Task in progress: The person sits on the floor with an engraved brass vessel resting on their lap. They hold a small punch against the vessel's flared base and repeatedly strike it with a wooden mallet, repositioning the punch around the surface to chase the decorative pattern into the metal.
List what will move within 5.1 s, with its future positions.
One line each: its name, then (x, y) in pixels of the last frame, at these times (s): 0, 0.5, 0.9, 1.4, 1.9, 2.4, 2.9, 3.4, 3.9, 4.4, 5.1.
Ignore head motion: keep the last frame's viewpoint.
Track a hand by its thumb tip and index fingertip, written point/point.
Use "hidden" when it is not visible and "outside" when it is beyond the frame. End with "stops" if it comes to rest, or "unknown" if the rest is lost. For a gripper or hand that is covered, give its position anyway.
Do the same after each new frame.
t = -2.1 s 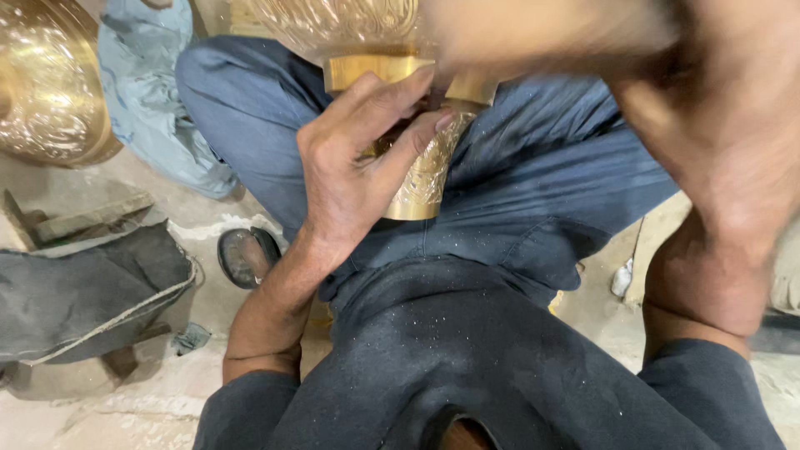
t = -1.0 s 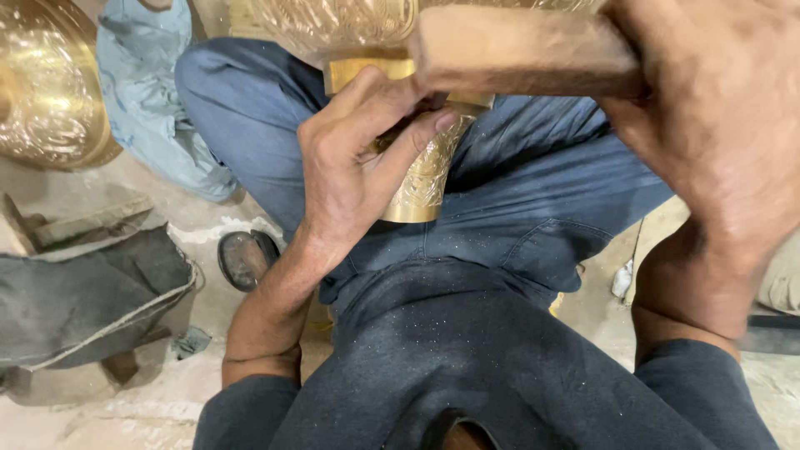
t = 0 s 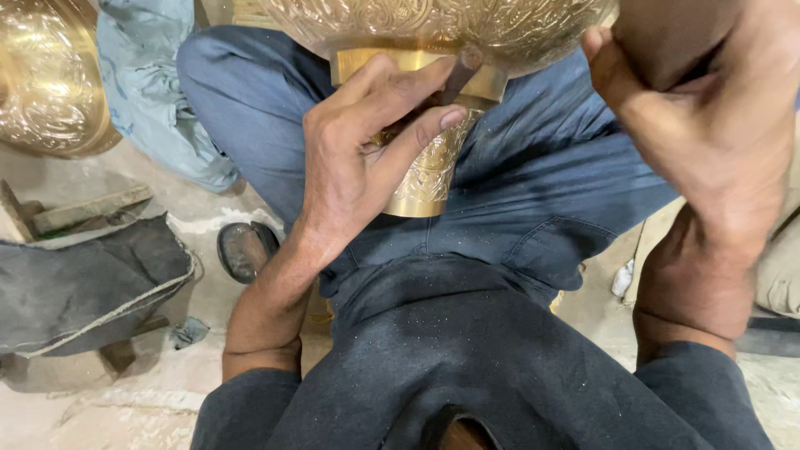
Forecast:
wooden mallet stick: (675, 37) (566, 45) (543, 58) (500, 38) (521, 0) (533, 5) (545, 9) (503, 42) (471, 28) (486, 37) (505, 48)
small metal punch: (456, 82) (450, 91) (381, 115) (383, 117) (385, 119) (386, 115) (388, 110) (396, 119) (393, 123) (396, 124) (400, 125)
left hand: (455, 120)/(445, 70) (449, 120)/(438, 74) (415, 129)/(378, 95) (422, 134)/(392, 131) (416, 134)/(384, 112) (414, 132)/(385, 109) (416, 131)/(385, 99) (419, 127)/(390, 96) (419, 133)/(389, 103) (416, 134)/(388, 117) (415, 134)/(390, 112)
right hand: (607, 75)/(632, 39) (623, 77)/(630, 36) (604, 44)/outside (587, 16)/outside (580, 26)/(581, 0) (580, 30)/(583, 6) (584, 34)/(588, 12) (581, 35)/(589, 16) (576, 34)/(586, 16) unknown

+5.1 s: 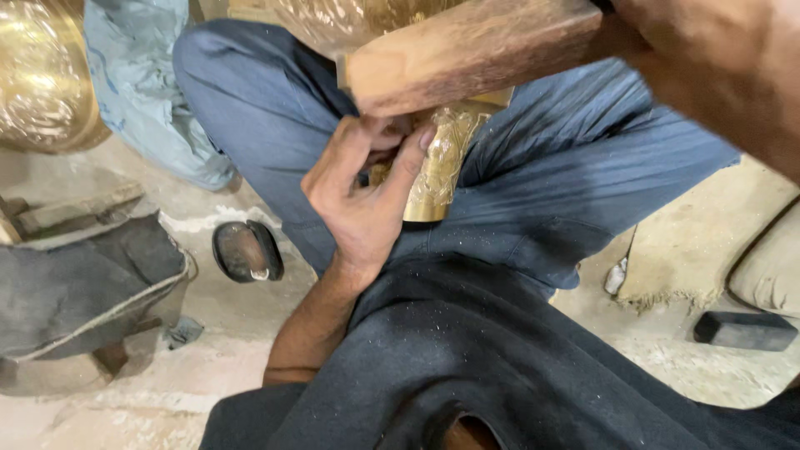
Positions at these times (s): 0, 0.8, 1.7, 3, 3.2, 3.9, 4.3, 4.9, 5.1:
wooden mallet stick: (506, 48) (513, 53) (534, 19) (566, 42) (725, 29) (635, 146) (572, 106) (483, 283) (488, 266)
small metal punch: (402, 125) hidden (392, 109) (388, 122) (308, 98) (359, 129) (322, 173) hidden hidden
engraved brass vessel: (428, 65) (428, 65) (428, 65) (428, 65) (428, 65) (428, 65) (428, 65) (428, 65) (434, 44)
left hand: (418, 135)/(393, 112) (424, 133)/(402, 112) (422, 133)/(395, 101) (405, 134)/(386, 120) (338, 112)/(320, 79) (377, 158)/(368, 116) (344, 180)/(323, 153) (370, 121)/(364, 112) (416, 156)/(397, 107)
right hand: (604, 38)/(606, 28) (605, 30)/(608, 21) (597, 40)/(611, 23) (603, 72)/(629, 26) (615, 83)/(634, 80) (546, 167)/(566, 169) (517, 156)/(535, 153) (466, 247)/(481, 197) (462, 149)/(442, 130)

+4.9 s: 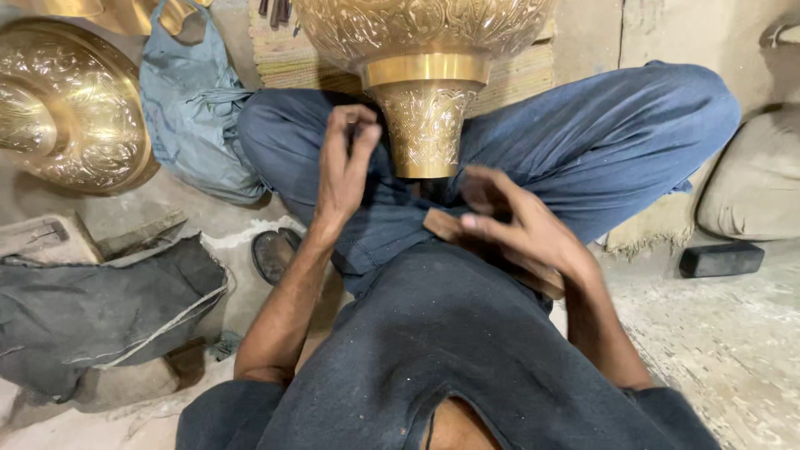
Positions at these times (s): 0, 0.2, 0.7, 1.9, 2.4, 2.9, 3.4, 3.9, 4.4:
wooden mallet stick: (490, 252) (492, 237) hidden (526, 227) (583, 198) (516, 166) (517, 150) hidden hidden
small metal punch: hidden hidden hidden (402, 181) (408, 167) (431, 167) (429, 157) stops
engraved brass vessel: (425, 53) (426, 52) (438, 89) (435, 153) stops
left hand: (376, 126)/(368, 122) (417, 149)/(393, 115) (436, 201)/(427, 167) (405, 193)/(403, 170) (429, 182)/(416, 164) (445, 185)/(434, 158) (440, 178)/(426, 154) (442, 176)/(427, 147) (440, 180)/(424, 154)
right hand: (471, 218)/(476, 178) (453, 139)/(433, 130) (451, 186)/(438, 166) (493, 235)/(503, 206) (572, 222)/(587, 194) (528, 190)/(526, 149) (529, 160)/(530, 129) unknown

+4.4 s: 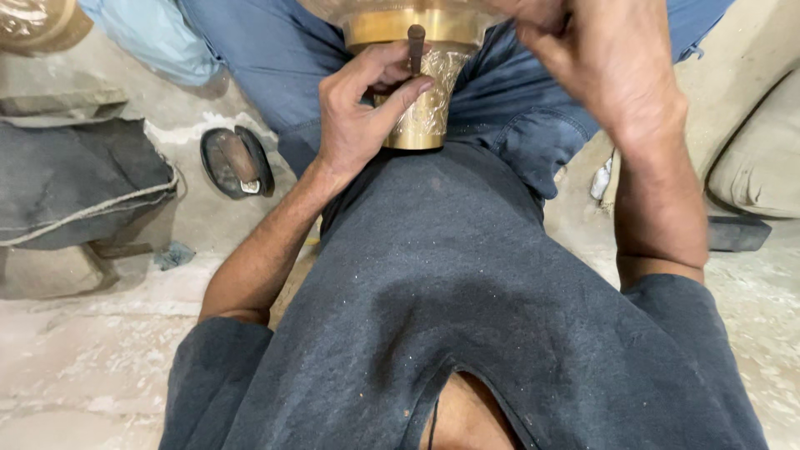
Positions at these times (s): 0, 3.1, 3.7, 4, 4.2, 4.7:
wooden mallet stick: hidden (557, 9) (528, 22) (549, 20) (513, 11) (495, 9)

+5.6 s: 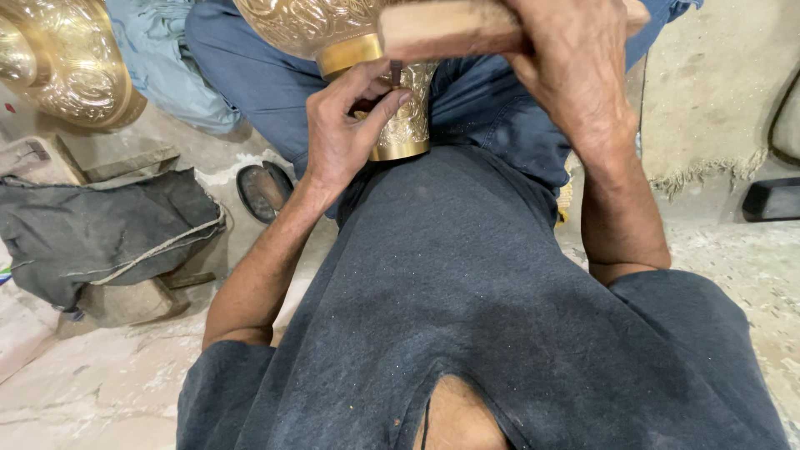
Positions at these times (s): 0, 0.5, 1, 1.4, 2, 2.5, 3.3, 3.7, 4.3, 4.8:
wooden mallet stick: (500, 27) (499, 16) (493, 21) (522, 21) (504, 24) (509, 22) (540, 16) (505, 20) (553, 9) (517, 13)
right hand: (509, 44)/(513, 3) (496, 38)/(515, 8) (503, 53)/(502, 8) (500, 43)/(510, 20) (513, 42)/(522, 4) (525, 47)/(529, 12) (507, 32)/(533, 28) (511, 40)/(522, 14) (525, 42)/(524, 20) (518, 41)/(515, 4)

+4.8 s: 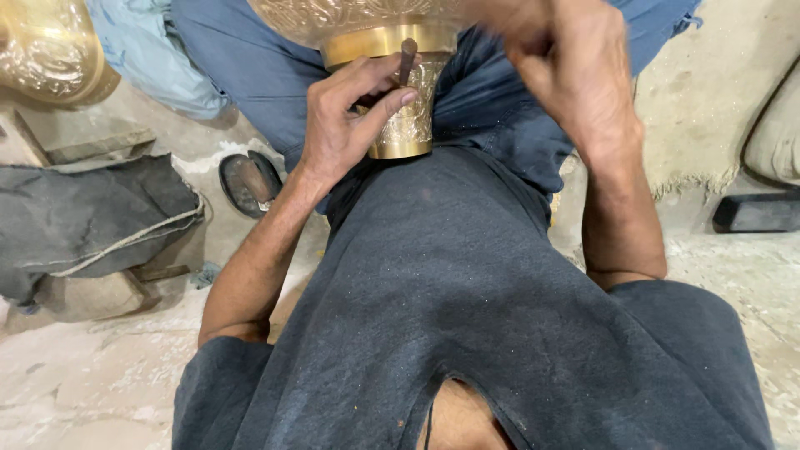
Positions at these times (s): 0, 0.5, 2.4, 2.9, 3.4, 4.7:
wooden mallet stick: (519, 18) (512, 40) (520, 132) (520, 132) (520, 132) outside
small metal punch: (406, 66) (406, 78) hidden hidden hidden (425, 63)

